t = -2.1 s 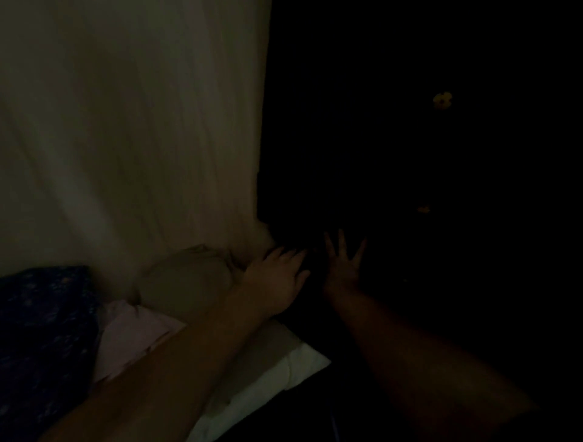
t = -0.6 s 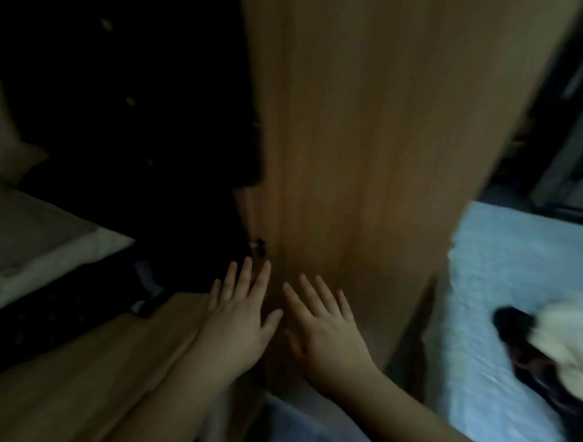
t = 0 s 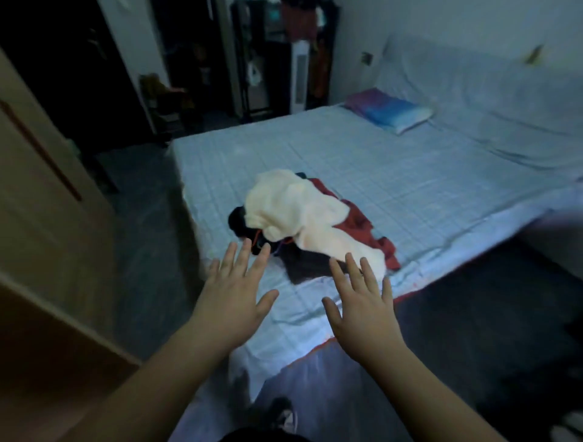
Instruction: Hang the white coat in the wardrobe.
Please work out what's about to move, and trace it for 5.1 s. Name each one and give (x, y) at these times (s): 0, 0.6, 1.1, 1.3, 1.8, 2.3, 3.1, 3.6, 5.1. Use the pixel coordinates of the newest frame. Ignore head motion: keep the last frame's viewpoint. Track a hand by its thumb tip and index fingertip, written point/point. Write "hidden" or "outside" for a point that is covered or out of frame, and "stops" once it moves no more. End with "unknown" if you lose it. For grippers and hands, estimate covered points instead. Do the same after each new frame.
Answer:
white coat on orange hanger: (293, 211) (293, 211) (293, 211) (293, 211) (292, 213) (294, 204) (335, 154) (349, 153) (362, 303)
left hand: (276, 289)/(265, 243) (301, 219)/(288, 199) (281, 213)/(260, 207) (282, 219)/(261, 214) (276, 245)/(254, 240) (272, 222)/(253, 210) (314, 95)/(310, 60) (357, 74)/(355, 63) unknown
right hand: (328, 296)/(334, 256) (341, 220)/(338, 202) (311, 207)/(300, 194) (301, 208)/(288, 202) (280, 239)/(271, 224) (294, 203)/(285, 200) (375, 99)/(367, 89) (408, 80)/(400, 64) (253, 8)/outside

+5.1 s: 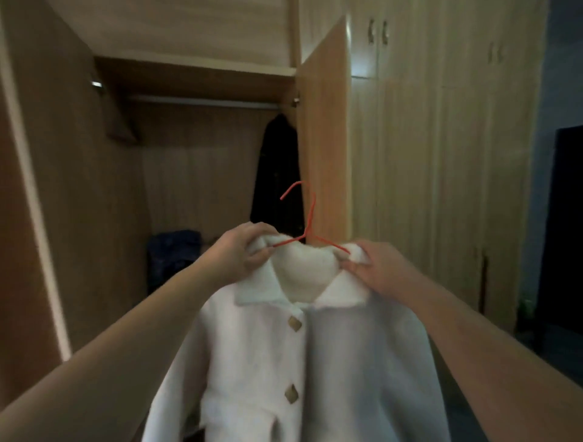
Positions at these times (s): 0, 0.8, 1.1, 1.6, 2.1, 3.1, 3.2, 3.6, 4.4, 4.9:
white coat on orange hanger: (305, 355) (232, 286) (255, 246) (248, 211) (238, 179) (252, 155) (250, 157) (249, 169) (246, 200) hidden
left hand: (273, 249)/(277, 237) (197, 220)/(196, 206) (213, 202)/(207, 181) (217, 171)/(212, 152) (220, 147)/(217, 130) (231, 136)/(229, 121) (229, 139)/(227, 124) (229, 150)/(227, 135) (271, 251)/(274, 236) (340, 366)/(354, 347)
right hand: (341, 260)/(341, 253) (256, 221)/(251, 214) (260, 203)/(258, 199) (257, 167)/(258, 167) (251, 143)/(255, 148) (254, 122)/(256, 125) (254, 125)/(256, 127) (248, 138)/(254, 122) (280, 259)/(288, 243) (366, 398)/(393, 384)

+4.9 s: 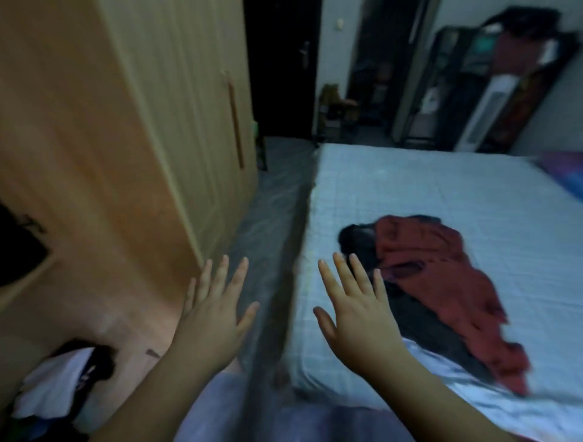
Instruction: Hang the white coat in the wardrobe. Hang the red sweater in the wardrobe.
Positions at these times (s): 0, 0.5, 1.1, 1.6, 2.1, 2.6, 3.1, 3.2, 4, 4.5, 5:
red sweater on purple hanger: (442, 278) (442, 278) (442, 278) (432, 264) (427, 264) (436, 255) (500, 243) (529, 236) (542, 158) (486, 137) (445, 134)
left hand: (257, 303)/(243, 261) (411, 287)/(395, 248) (395, 274)/(386, 252) (393, 286)/(380, 266) (379, 288)/(369, 268) (379, 268)/(369, 242) (457, 201)/(462, 177) (489, 176)/(498, 156) outside (478, 28)/(460, 42) (344, 57)/(334, 64)
right hand: (317, 308)/(323, 266) (457, 327)/(464, 290) (433, 293)/(434, 271) (402, 283)/(402, 273) (385, 277)/(389, 279) (414, 270)/(407, 260) (508, 208)/(506, 199) (537, 187)/(537, 178) outside (558, 17)/(541, 29) (464, 7)/(456, 5)

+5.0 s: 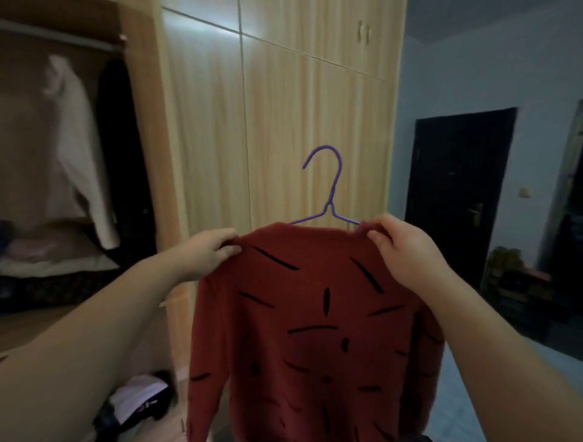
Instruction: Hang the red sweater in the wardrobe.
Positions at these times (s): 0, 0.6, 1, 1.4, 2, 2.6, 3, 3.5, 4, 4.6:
red sweater on purple hanger: (314, 337) (52, 361) outside outside outside (13, 149) (21, 123) (17, 107) (19, 119) (0, 139)
left hand: (240, 250)/(238, 252) (39, 249)/(35, 263) outside outside outside outside outside outside outside (31, 171)/(26, 149)
right hand: (369, 234)/(365, 230) (143, 258)/(149, 255) outside outside (13, 152)/(21, 150) (27, 99)/(34, 98) (20, 69)/(30, 69) (10, 54)/(18, 54) (7, 66)/(16, 63) (57, 174)/(63, 155)

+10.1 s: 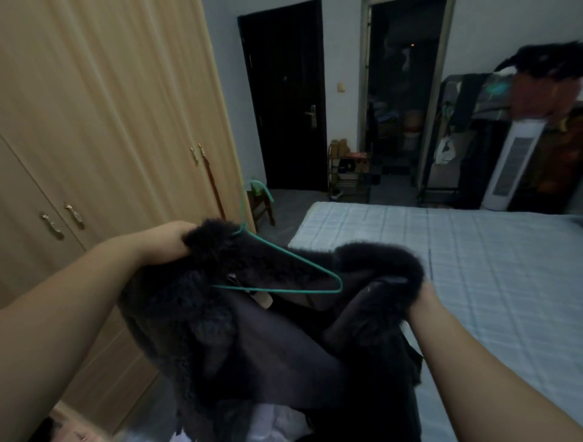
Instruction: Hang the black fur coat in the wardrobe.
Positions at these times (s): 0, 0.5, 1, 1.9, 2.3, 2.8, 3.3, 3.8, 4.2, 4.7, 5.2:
black fur coat on green hanger: (278, 337) (302, 312) (286, 280) (262, 239) (268, 238) (293, 234) (313, 242) (296, 245) (304, 256) (295, 251) (289, 256)
left hand: (196, 253)/(205, 251) (256, 219)/(262, 205) (236, 176)/(237, 164) (176, 29)/(186, 45) (208, 29)/(197, 41) (231, 156)/(222, 58) (209, 132)/(234, 111) (260, 112)/(252, 93) (286, 142)/(292, 141) (258, 123)/(267, 113) (250, 120)/(263, 101)
right hand: (404, 273)/(396, 274) (360, 313)/(357, 321) (358, 193)/(379, 149) (300, 88)/(279, 52) (311, 77)/(292, 38) (363, 83)/(340, 55) (385, 125)/(359, 101) (340, 156)/(317, 134) (364, 159)/(351, 147) (382, 169)/(392, 138) (393, 130)/(379, 121)

